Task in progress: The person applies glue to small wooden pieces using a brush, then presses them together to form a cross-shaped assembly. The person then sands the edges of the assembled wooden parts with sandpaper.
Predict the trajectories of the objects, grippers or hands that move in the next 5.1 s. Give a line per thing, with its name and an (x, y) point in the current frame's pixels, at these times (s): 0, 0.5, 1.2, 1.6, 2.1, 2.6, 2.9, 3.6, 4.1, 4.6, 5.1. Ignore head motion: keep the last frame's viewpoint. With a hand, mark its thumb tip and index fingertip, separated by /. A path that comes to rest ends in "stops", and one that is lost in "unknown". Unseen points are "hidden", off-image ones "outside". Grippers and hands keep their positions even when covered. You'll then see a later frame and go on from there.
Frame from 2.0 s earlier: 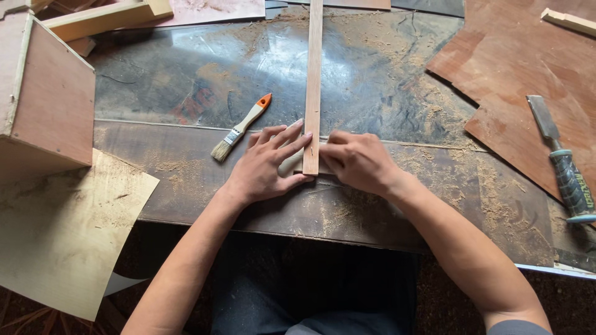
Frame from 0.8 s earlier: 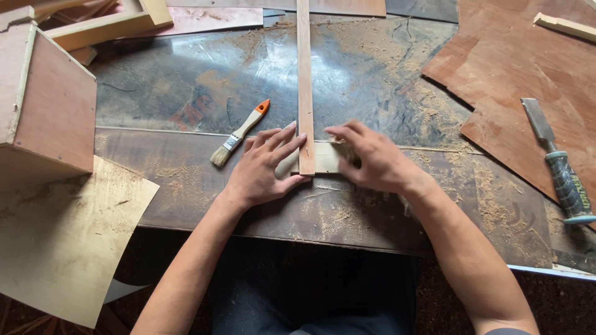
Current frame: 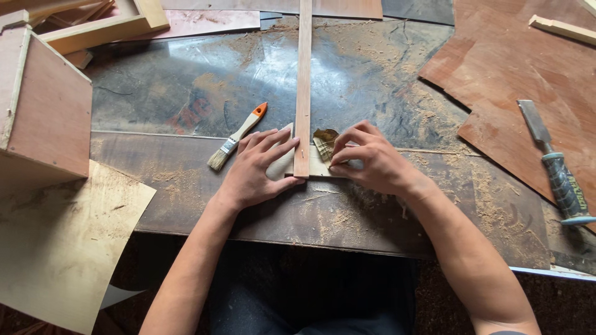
wooden arrow sign on a long stick: (303, 102) (302, 102) (301, 102) (307, 103) (312, 103) (313, 98) (312, 99) (318, 99) (322, 101) (320, 101) (316, 102)
crumpled piece of sandpaper: (325, 144) (329, 148) (335, 153) (320, 179) (316, 175) (312, 164) (309, 162) (312, 164) (307, 170) (303, 175) (298, 180)
right hand: (333, 174)/(336, 167) (337, 157)/(335, 155) (340, 155)/(335, 152) (331, 184)/(315, 175) (319, 184)/(310, 176) (317, 177)/(309, 170) (315, 174)/(310, 170) (314, 179)/(302, 171) (316, 178)/(302, 173) (320, 178)/(302, 172) (320, 170)/(301, 175)

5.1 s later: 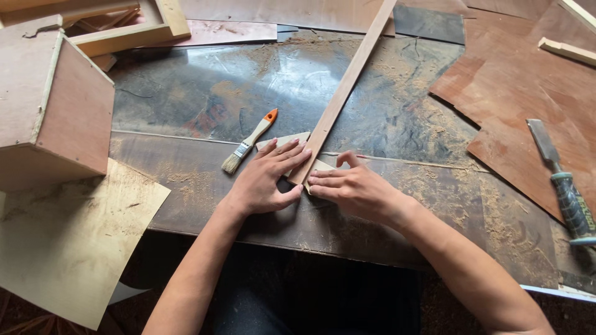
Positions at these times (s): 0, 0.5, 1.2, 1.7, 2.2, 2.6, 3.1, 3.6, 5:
wooden arrow sign on a long stick: (332, 112) (332, 109) (336, 112) (328, 114) (321, 108) (322, 105) (319, 110) (319, 112) (320, 107)
crumpled piece of sandpaper: (311, 187) hidden hidden (326, 196) (328, 191) (343, 167) (337, 178) (331, 184) (339, 168)
left hand: (302, 190)/(312, 147) (307, 185)/(311, 148) (311, 178)/(310, 146) (311, 176)/(308, 142) (309, 171)/(305, 139) (309, 171)/(303, 140) (306, 171)/(300, 139) (281, 159)/(297, 137) (284, 163)/(297, 136)
right hand: (333, 178)/(314, 182) (337, 182)/(320, 179) (337, 187)/(320, 192) (345, 183)/(330, 192) (359, 177)/(334, 189) (356, 173)/(335, 177) (350, 185)/(331, 185) (345, 186)/(329, 194) (350, 170)/(335, 179)

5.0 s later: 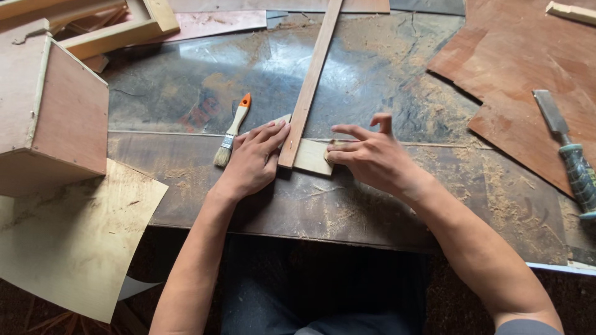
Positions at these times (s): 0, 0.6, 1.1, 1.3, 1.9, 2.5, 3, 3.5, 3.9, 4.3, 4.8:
wooden arrow sign on a long stick: (306, 94) (302, 95) (304, 97) (314, 101) stops
crumpled piece of sandpaper: (330, 155) (323, 154) (318, 149) (318, 150) (314, 166) (311, 181) (312, 173) (314, 162) (327, 155) (319, 164) (321, 154)
left hand: (274, 154)/(286, 126) (274, 156)/(284, 128) (278, 160)/(287, 130) (283, 167)/(294, 138) stops
right hand: (341, 157)/(326, 167) (334, 161)/(320, 172) (320, 168)/(311, 170) (317, 169)/(315, 172) (324, 181)/(315, 177) (318, 187)/(312, 183) (321, 178)/(315, 176) (324, 182)/(316, 173) (326, 180)/(314, 181) (325, 185)/(318, 178) (323, 179)/(315, 176)

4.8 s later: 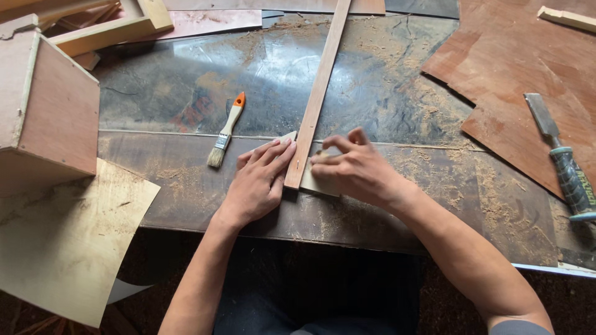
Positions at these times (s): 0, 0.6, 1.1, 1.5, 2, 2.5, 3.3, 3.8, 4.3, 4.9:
paintbrush with orange-tipped handle: (227, 129) (227, 129) (227, 129) (209, 131) (354, 158) (341, 167) (359, 151) (370, 137) (356, 148) (347, 152)
crumpled piece of sandpaper: (319, 160) (310, 180) (390, 108) (389, 111) stops
left hand: (281, 176)/(292, 145) (281, 177)/(292, 146) (275, 164)/(283, 145) (208, 151)/(204, 155) (293, 161)/(293, 136) (284, 171)/(288, 149) stops
right hand: (321, 186)/(313, 182) (319, 189)/(316, 188) (385, 109)/(390, 90) (343, 139)/(354, 111) (335, 163)/(328, 161) (323, 169)/(322, 164) (338, 154)/(334, 161) (353, 138)/(354, 144) (344, 157)/(348, 162) (332, 160)/(332, 152)

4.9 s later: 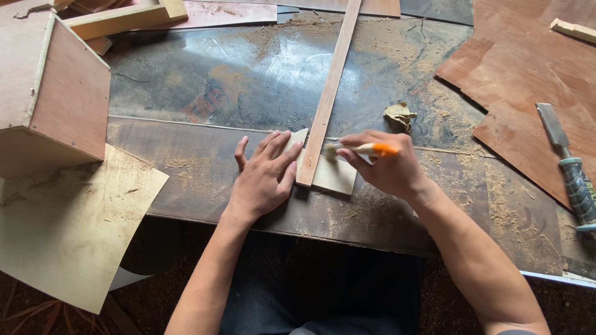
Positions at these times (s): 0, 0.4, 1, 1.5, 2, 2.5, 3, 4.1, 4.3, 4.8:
paintbrush with orange-tipped handle: (360, 149) (357, 164) (357, 169) (359, 160) (365, 150) (361, 150) (361, 148) (374, 142) (370, 148) (372, 156)
right hand: (342, 156)/(342, 149) (339, 165)/(334, 159) (337, 174)/(329, 167) (341, 168)/(333, 162) (341, 167)/(336, 157) (343, 160)/(339, 152) (344, 159)/(341, 153) (352, 151)/(351, 152) (353, 157)/(355, 163) (353, 168)/(345, 163)

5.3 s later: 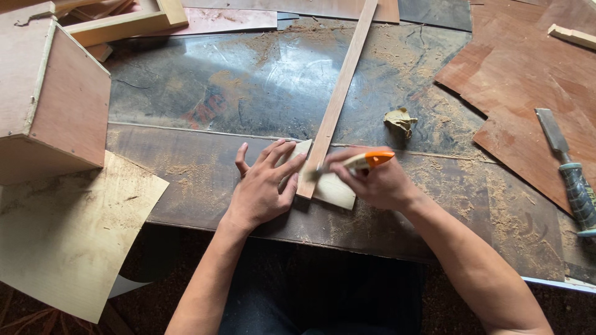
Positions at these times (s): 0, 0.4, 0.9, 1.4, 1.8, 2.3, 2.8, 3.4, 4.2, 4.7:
wooden arrow sign on a long stick: (331, 119) (330, 118) (332, 118) (329, 127) (336, 135) (337, 138) (331, 144) (329, 147) (302, 158) (299, 161)
paintbrush with orange-tipped handle: (350, 164) (358, 150) (362, 146) (354, 155) (361, 143) (369, 147) (381, 130) (395, 119) (373, 139) (395, 121)
left hand: (295, 180)/(303, 157) (293, 180)/(302, 157) (312, 197)/(302, 160) (298, 209)/(293, 181) (290, 220)/(290, 189) (305, 193)/(289, 182) (289, 203)/(277, 189) (279, 209)/(266, 190) (291, 188)/(291, 168) (272, 186)/(283, 177)
right hand: (333, 170)/(328, 165) (338, 157)/(334, 150) (345, 145)/(342, 138) (344, 155)/(337, 147) (348, 146)/(346, 141) (358, 146)/(354, 136) (366, 131)/(364, 125) (388, 117)/(388, 111) (361, 138)/(360, 131) (387, 117)/(386, 114)

